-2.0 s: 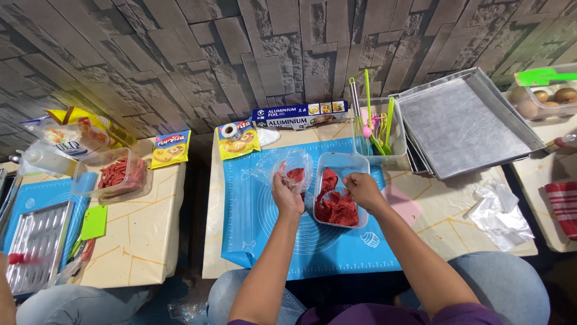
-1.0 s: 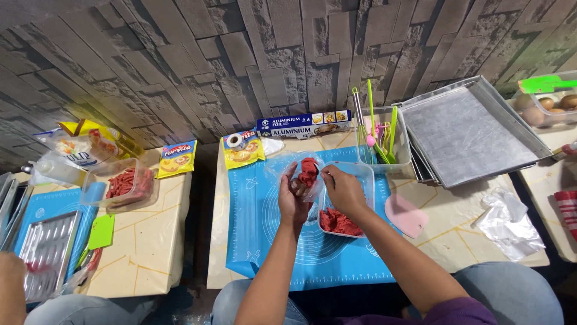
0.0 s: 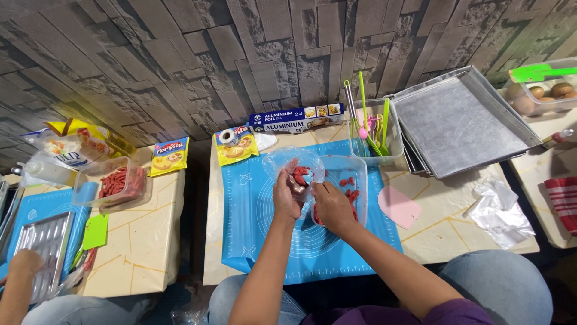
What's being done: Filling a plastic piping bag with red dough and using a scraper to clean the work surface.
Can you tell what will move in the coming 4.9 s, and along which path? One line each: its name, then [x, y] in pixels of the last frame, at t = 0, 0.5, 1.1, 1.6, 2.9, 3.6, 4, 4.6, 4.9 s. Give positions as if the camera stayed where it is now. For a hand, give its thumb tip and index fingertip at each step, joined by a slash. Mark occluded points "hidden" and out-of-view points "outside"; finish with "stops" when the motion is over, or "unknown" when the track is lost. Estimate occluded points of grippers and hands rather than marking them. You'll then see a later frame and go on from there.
clear plastic piping bag with red dough: [296, 178] [295, 188] [296, 191] [298, 191] [295, 190] [296, 190] [289, 184] [248, 177] [231, 176]
clear plastic tub of red dough: [343, 190] [343, 190] [343, 190] [343, 190] [343, 190] [343, 190] [343, 190] [341, 194] [315, 207]
small light blue spatula: [308, 179] [304, 184] [304, 183] [304, 184] [309, 185] [345, 211] [336, 214] [268, 199] [268, 199]
left hand: [283, 168]/[294, 159] [290, 174]/[295, 169] [302, 176]/[298, 174] [298, 176]/[298, 175] [281, 174]/[295, 171] [277, 177]/[290, 173] [264, 173]/[277, 167] [221, 169]/[233, 158] [202, 170]/[214, 159]
right hand: [313, 192]/[312, 187] [311, 196]/[309, 192] [312, 193]/[309, 191] [313, 194]/[309, 190] [316, 187]/[313, 186] [361, 210]/[355, 214] [348, 214]/[345, 215] [355, 217]/[379, 187] [344, 213]/[338, 195]

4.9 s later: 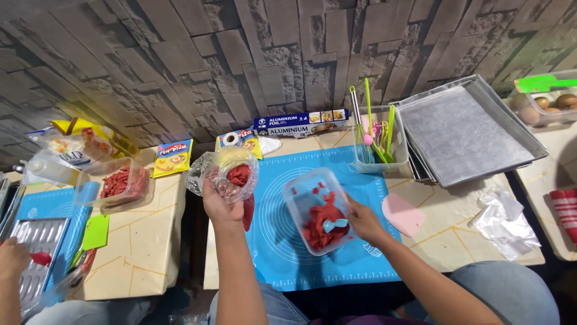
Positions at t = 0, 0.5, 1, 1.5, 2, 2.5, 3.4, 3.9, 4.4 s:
clear plastic piping bag with red dough: [236, 178] [227, 172] [324, 185] [356, 200] [359, 200] [359, 202] [371, 211] [371, 214] [370, 217]
clear plastic tub of red dough: [319, 211] [266, 194] [259, 192] stops
left hand: [208, 171]/[220, 160] [199, 170]/[214, 155] [293, 171]/[308, 166] [337, 184]/[344, 194] [353, 189]/[345, 167] [378, 222]/[361, 198] [379, 235]/[366, 212] [375, 233]/[365, 212] [363, 202]/[385, 215]
right hand: [348, 218]/[342, 199] [283, 188]/[281, 177] [349, 219]/[351, 194] [349, 217]/[349, 192] [362, 181]/[353, 184] [360, 186]/[360, 171] [383, 176]/[386, 184] [385, 181]/[386, 184] [380, 197]/[378, 203]

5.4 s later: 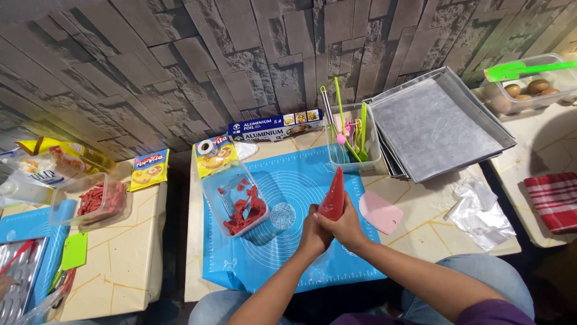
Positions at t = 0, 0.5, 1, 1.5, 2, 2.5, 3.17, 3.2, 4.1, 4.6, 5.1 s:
clear plastic piping bag with red dough: [334, 200] [333, 200] [335, 203] [331, 205] [343, 192] [346, 194] [335, 188] [335, 188] [336, 188] [334, 191] [324, 191]
left hand: [343, 226]/[327, 211] [345, 223]/[333, 205] [352, 227]/[338, 210] [358, 230]/[341, 213] [348, 220]/[341, 224] [336, 216]/[338, 223] [326, 216]/[329, 227] [328, 215]/[329, 228] [339, 219]/[346, 226] [337, 214]/[339, 231] [323, 206]/[321, 189]
right hand: [311, 218]/[329, 193] [314, 209]/[324, 192] [317, 207]/[325, 196] [315, 214]/[325, 195] [334, 180]/[340, 178] [344, 171]/[341, 171] [323, 200]/[327, 181] [322, 200]/[327, 182] [337, 206]/[323, 183] [337, 201]/[320, 188] [319, 218]/[322, 185]

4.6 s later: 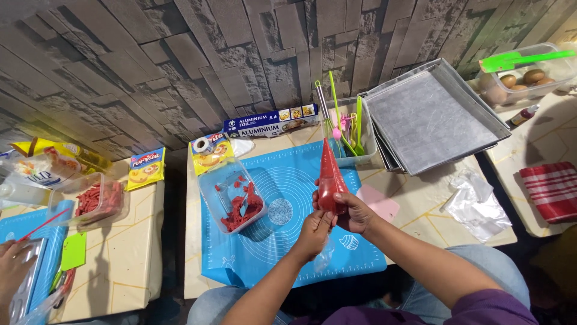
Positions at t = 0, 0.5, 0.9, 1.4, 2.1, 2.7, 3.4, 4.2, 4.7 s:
clear plastic piping bag with red dough: [331, 185] [321, 185] [305, 195] [293, 196] [294, 197] [286, 194] [290, 195] [295, 196] [295, 199]
left hand: [333, 208]/[336, 225] [320, 200]/[317, 184] [309, 193]/[299, 183] [304, 188]/[279, 185] [301, 195]/[289, 182] [297, 189]/[278, 179] [304, 197]/[284, 180] [299, 185]/[287, 179] [302, 196]/[294, 182]
right hand: [333, 195]/[316, 182] [316, 213]/[318, 179] [312, 223]/[311, 180] [328, 199]/[322, 187] [306, 214]/[315, 229] [303, 213]/[305, 217] [308, 214]/[317, 228] [317, 216]/[321, 225] [304, 221]/[311, 232]

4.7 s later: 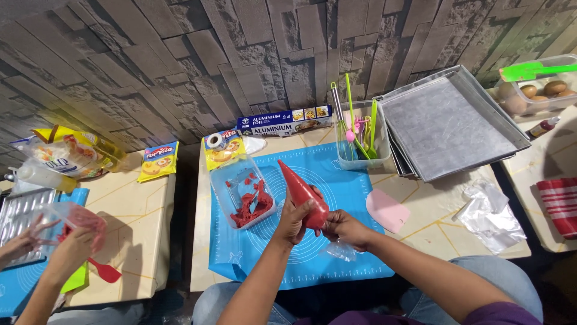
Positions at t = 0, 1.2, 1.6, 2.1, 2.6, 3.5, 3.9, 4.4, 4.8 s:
clear plastic piping bag with red dough: [307, 199] [312, 188] [308, 191] [304, 192] [297, 195] [283, 200] [280, 198] [265, 194] [241, 191]
clear plastic tub of utensils: [362, 135] [362, 135] [362, 135] [362, 135] [362, 135] [363, 137] [347, 153] [344, 162] [343, 159]
left hand: [315, 196]/[307, 181] [299, 183]/[304, 174] [327, 204]/[303, 180] [313, 196]/[307, 187] [307, 196]/[301, 182] [296, 202]/[284, 186] [292, 201]/[282, 185] [275, 195]/[268, 181] [248, 189]/[242, 179]
right hand: [314, 222]/[321, 232] [321, 207]/[321, 219] [326, 220]/[325, 230] [325, 205]/[325, 204] [317, 221]/[315, 225] [362, 181]/[365, 161] [360, 178]/[362, 177] [349, 184]/[348, 173] [366, 172]/[360, 173]

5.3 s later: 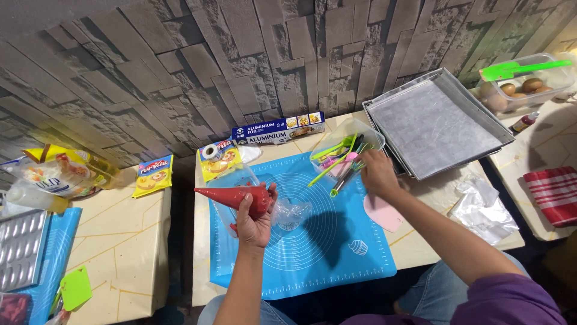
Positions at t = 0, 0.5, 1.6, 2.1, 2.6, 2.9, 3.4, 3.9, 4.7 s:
clear plastic piping bag with red dough: [243, 199] [250, 199] [254, 196] [256, 199] [257, 197] [254, 197] [209, 198] [210, 199] [220, 197]
clear plastic tub of utensils: [348, 152] [345, 151] [339, 121] stops
square metal baking tray: [437, 124] [437, 124] [437, 124] [437, 124] [432, 122] [435, 120] [442, 78] [335, 161] [311, 205]
left hand: [249, 195]/[243, 189] [256, 195]/[250, 186] [262, 193]/[255, 185] [264, 197]/[258, 187] [265, 197]/[260, 186] [261, 196]/[257, 186] [212, 195]/[209, 184] [210, 195]/[208, 187] [225, 192]/[218, 184]
right hand: [364, 168]/[358, 162] [350, 179]/[353, 176] [375, 120]/[374, 120] [488, 125]/[496, 117] [505, 134]/[499, 129] [511, 132]/[510, 124] [535, 111]/[530, 103] [396, 151]/[387, 148] [358, 238]/[359, 237]

